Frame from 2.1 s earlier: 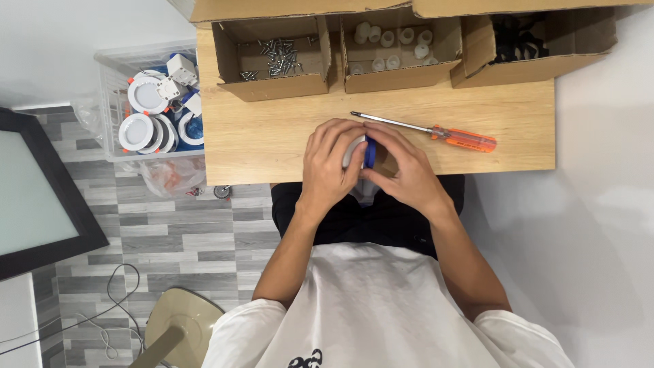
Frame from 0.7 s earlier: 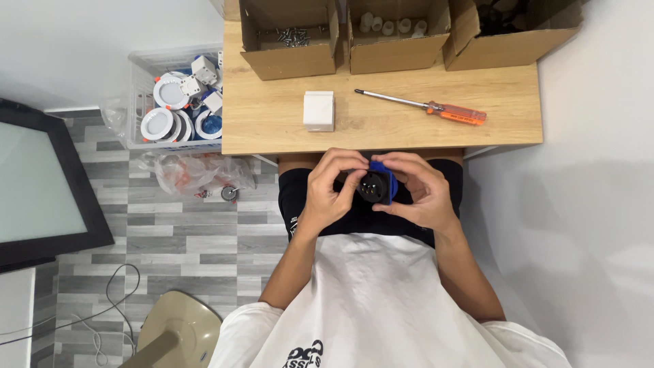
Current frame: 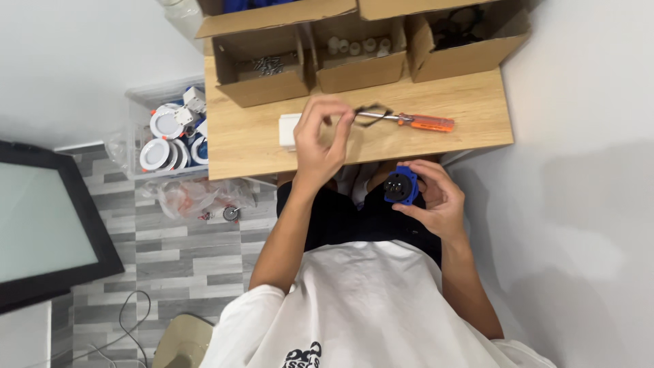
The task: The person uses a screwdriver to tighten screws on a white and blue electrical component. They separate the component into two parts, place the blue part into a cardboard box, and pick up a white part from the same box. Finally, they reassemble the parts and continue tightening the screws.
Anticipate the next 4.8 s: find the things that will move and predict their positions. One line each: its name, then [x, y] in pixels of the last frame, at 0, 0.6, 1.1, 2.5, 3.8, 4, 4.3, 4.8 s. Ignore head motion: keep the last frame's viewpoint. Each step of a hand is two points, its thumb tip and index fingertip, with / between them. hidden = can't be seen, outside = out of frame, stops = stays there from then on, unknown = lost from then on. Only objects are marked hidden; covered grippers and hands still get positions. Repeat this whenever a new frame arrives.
blue and black socket insert: [401, 187] [396, 167] [367, 157] [341, 164] [347, 174] [346, 176] [346, 177] [342, 172]
orange-handled screwdriver: [403, 120] [403, 120] [403, 120] [407, 141] [415, 179] [410, 180] [405, 184] [403, 184]
left hand: [352, 113]/[352, 113] [437, 14]/[431, 15] [337, 146]/[341, 139] [364, 167]/[348, 149] [357, 172]/[352, 159] [354, 172]/[352, 161] [354, 173]/[353, 163] [352, 169]/[350, 158]
right hand: [393, 208]/[411, 166] [391, 190]/[404, 151] [359, 181]/[379, 135] [400, 138]/[389, 133] [402, 175]/[387, 176] [394, 179]/[379, 177] [390, 185]/[376, 177] [389, 182]/[375, 177]

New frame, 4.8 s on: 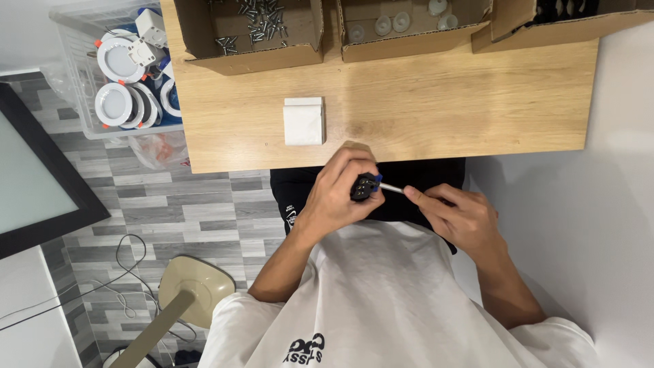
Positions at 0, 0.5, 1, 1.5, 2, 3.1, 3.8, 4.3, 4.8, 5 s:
blue and black socket insert: [365, 186] [360, 186] [362, 186] [362, 187] [361, 190] [349, 190] [360, 189] [361, 191] [358, 190] [345, 184]
orange-handled screwdriver: [437, 200] [436, 203] [432, 208] [431, 210] [426, 216] [440, 215] [437, 208] [429, 215] [428, 213] [446, 192]
left hand: [377, 180]/[378, 172] [372, 179]/[371, 170] [374, 183]/[374, 174] [372, 184]/[375, 175] [373, 189]/[375, 178] [364, 180]/[363, 175] [375, 182]/[372, 175] [374, 187]/[376, 180] [375, 186]/[373, 178] [366, 176]/[357, 169]
right hand: [421, 196]/[406, 191] [418, 198]/[403, 196] [414, 205]/[397, 199] [412, 208]/[395, 199] [405, 216]/[392, 204] [428, 213]/[406, 206] [418, 202]/[399, 202] [409, 214]/[394, 204] [407, 214]/[392, 204] [435, 194]/[417, 183]

